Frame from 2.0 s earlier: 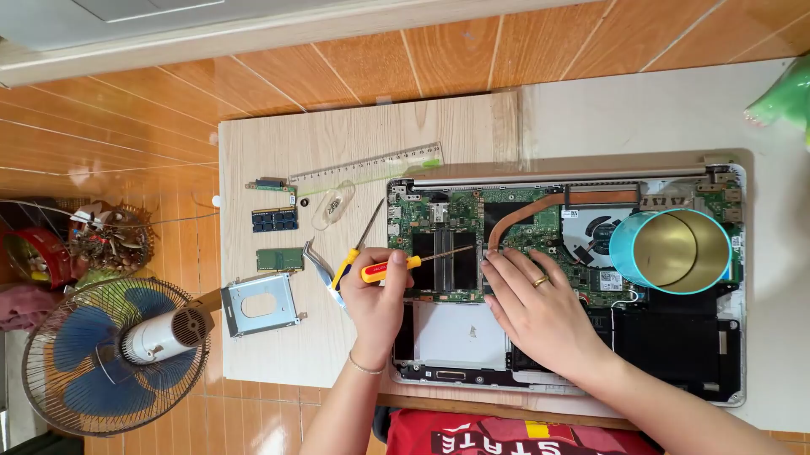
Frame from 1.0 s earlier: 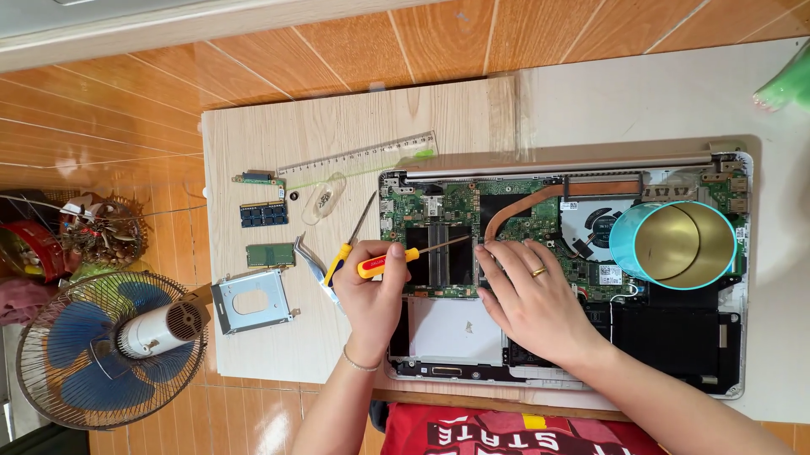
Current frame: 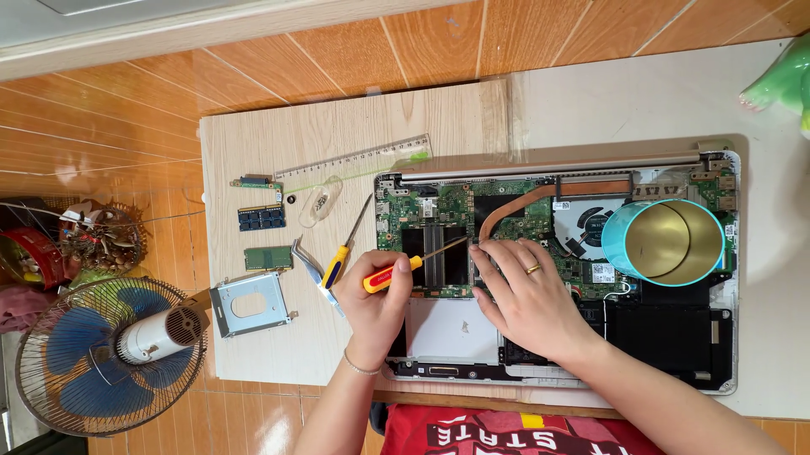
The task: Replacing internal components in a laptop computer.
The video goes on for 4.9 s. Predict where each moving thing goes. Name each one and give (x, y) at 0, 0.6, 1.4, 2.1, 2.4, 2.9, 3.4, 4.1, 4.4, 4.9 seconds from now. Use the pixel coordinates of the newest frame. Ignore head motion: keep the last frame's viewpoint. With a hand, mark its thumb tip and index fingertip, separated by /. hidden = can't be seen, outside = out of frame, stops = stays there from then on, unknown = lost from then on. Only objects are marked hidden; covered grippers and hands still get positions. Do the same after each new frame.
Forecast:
yellow and red screwdriver: (405, 267) (409, 276) (381, 297) (417, 273) (423, 271) (436, 281) (454, 297) (434, 276) (443, 282) hidden
left hand: (404, 259)/(400, 262) (411, 268)/(404, 271) (379, 290)/(375, 290) (427, 269)/(415, 266) (433, 266)/(422, 263) (448, 281)/(436, 275) (454, 315)/(444, 315) (452, 276)/(432, 274) (455, 289)/(441, 278) (444, 257)/(440, 255)
right hand: (478, 291)/(478, 248) (478, 290)/(479, 241) (475, 296)/(479, 243) (489, 282)/(482, 233) (488, 280)/(481, 233) (488, 278)/(480, 232) (489, 275)/(480, 233) (492, 270)/(479, 237) stops

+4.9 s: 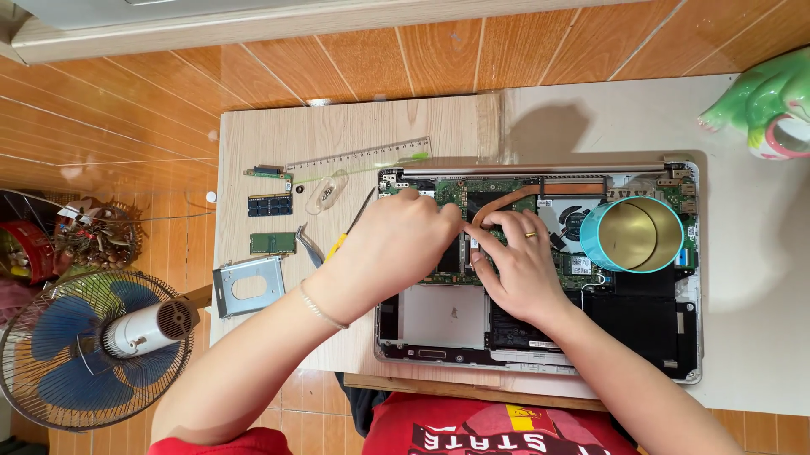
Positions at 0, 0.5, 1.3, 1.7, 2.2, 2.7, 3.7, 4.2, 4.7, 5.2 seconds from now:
yellow and red screwdriver: hidden hidden (400, 247) (401, 251) (403, 250) (400, 249) (376, 247) (393, 247) (408, 242) (424, 242)
left hand: (435, 233)/(432, 231) (456, 241)/(461, 228) (406, 252)/(394, 242) (408, 254)/(399, 245) (409, 251)/(402, 244) (404, 250)/(399, 243) (382, 247)/(377, 240) (400, 249)/(392, 241) (416, 244)/(403, 238) (431, 245)/(409, 255)
right hand: (474, 256)/(468, 228) (469, 259)/(474, 232) (477, 249)/(467, 216) (482, 242)/(475, 215) (484, 241)/(473, 216) (485, 240)/(474, 217) (476, 252)/(467, 225) (478, 243)/(467, 227) stops

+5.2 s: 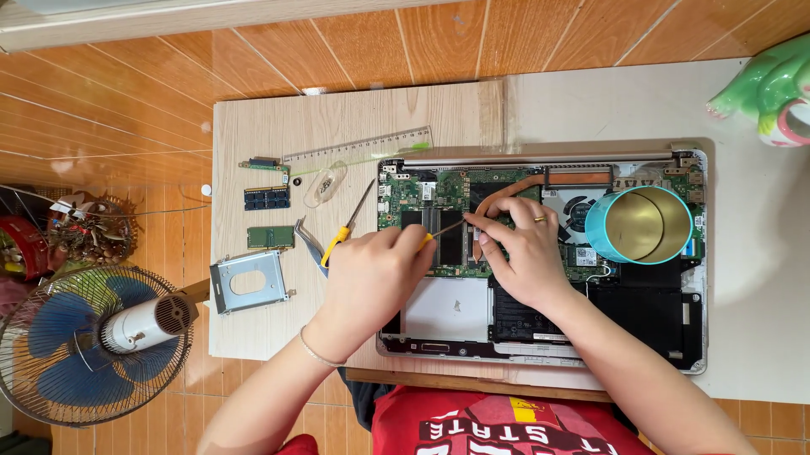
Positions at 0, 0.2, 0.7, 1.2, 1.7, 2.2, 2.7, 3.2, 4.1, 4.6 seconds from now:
left hand: (431, 244)/(409, 254) (464, 230)/(443, 242) (484, 239)/(486, 222) (477, 229)/(478, 193) (475, 241)/(512, 191) (469, 237)/(469, 189) (482, 251)/(520, 214) (485, 246)/(521, 191) (488, 254)/(507, 218) (480, 250)/(480, 239)
right hand: (481, 238)/(469, 218) (481, 239)/(472, 219) (485, 249)/(483, 219) (494, 240)/(490, 211) (495, 241)/(486, 219) (491, 237)/(490, 223) (480, 251)/(489, 207) (478, 248)/(491, 214) stops

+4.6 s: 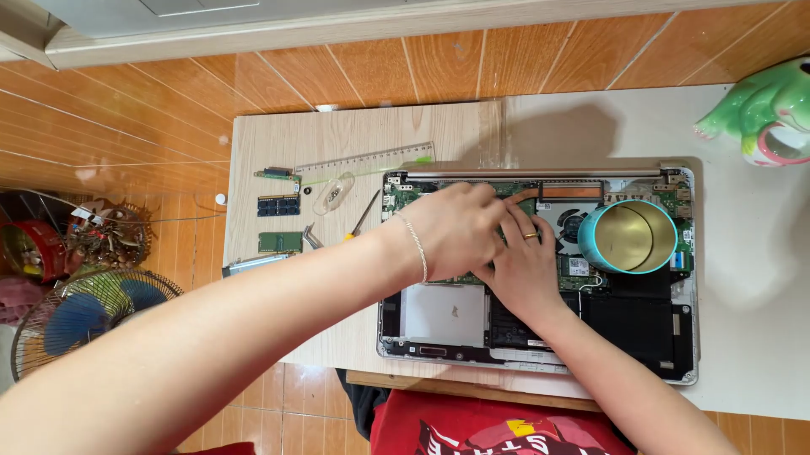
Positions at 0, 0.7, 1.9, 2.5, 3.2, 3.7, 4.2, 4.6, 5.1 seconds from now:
yellow and red screwdriver: hidden hidden (380, 260) (397, 312) (429, 372) (500, 398) (517, 399) (508, 394) (516, 392)
round turquoise tin: (629, 236) (629, 236) (629, 236) (604, 287) (595, 324) (593, 334) (587, 338) (589, 328) (593, 330)
left hand: (476, 256)/(476, 246) (458, 227)/(455, 228) (376, 291)/(383, 239) (394, 333)/(387, 305) (420, 382)/(422, 357) (504, 410)/(500, 388) (520, 411)/(519, 388) (507, 406)/(506, 384) (516, 405)/(517, 382)
right hand: (471, 261)/(485, 222) (467, 255)/(480, 219) (562, 290)/(643, 234) (565, 307)/(687, 236) (552, 340)/(674, 298) (542, 347)/(662, 345) (536, 361)/(649, 363) (538, 349)/(648, 345) (545, 349)/(657, 352)

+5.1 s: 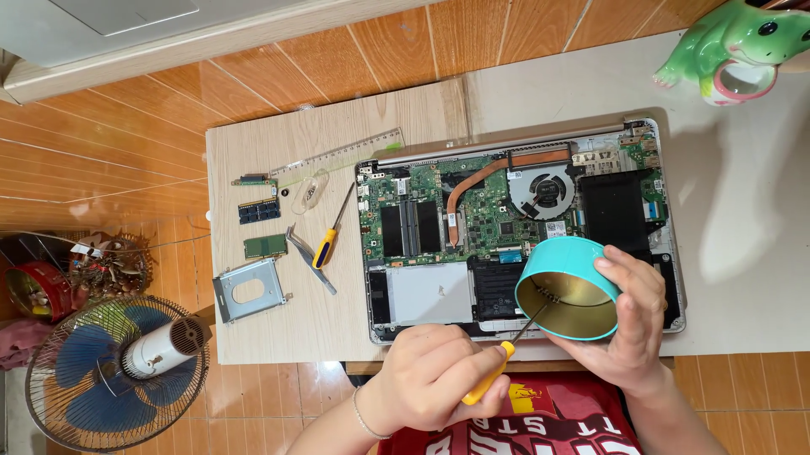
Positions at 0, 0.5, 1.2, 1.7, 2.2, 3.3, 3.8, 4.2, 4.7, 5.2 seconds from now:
yellow and red screwdriver: (499, 360) (499, 358) (413, 283) (417, 253) (418, 252) (391, 252) (405, 234) (418, 230) (420, 226) (416, 221)
round turquoise tin: (570, 288) (567, 293) (618, 202) (622, 210) stops
left hand: (501, 373)/(497, 349) (503, 373)/(499, 350) (399, 291)/(400, 277) (414, 257)/(410, 247) (417, 258)/(411, 248) (378, 263)/(381, 246) (410, 237)/(404, 226) (428, 227)/(418, 222) (435, 223)/(424, 217) (425, 215)/(418, 215)
right hand: (533, 316)/(627, 298) (529, 321)/(620, 306) (580, 230)/(688, 173) (501, 270)/(498, 241) (494, 256)/(488, 231) (484, 231)/(468, 216) (484, 227)/(469, 209) (486, 224)/(469, 209) (481, 225)/(467, 208) (479, 226)/(469, 208)

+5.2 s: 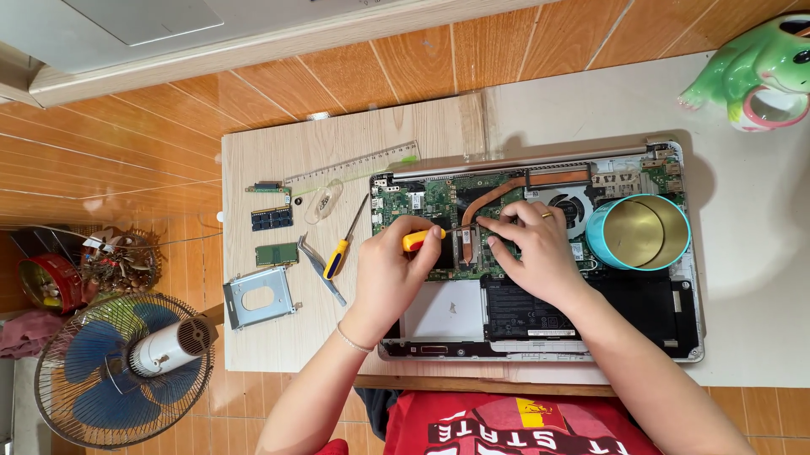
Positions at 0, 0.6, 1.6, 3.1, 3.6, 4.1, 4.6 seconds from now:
left hand: (437, 232)/(430, 231) (483, 236)/(481, 233) (503, 226)/(499, 215) (505, 232)/(529, 201) (504, 245)/(528, 233) (497, 261)/(494, 262) (512, 203)/(493, 163)
right hand: (490, 242)/(480, 224) (494, 250)/(495, 233) (487, 255)/(492, 222) (488, 255)/(495, 217) (489, 252)/(494, 223) (493, 248)/(495, 224) (486, 230)/(489, 218)

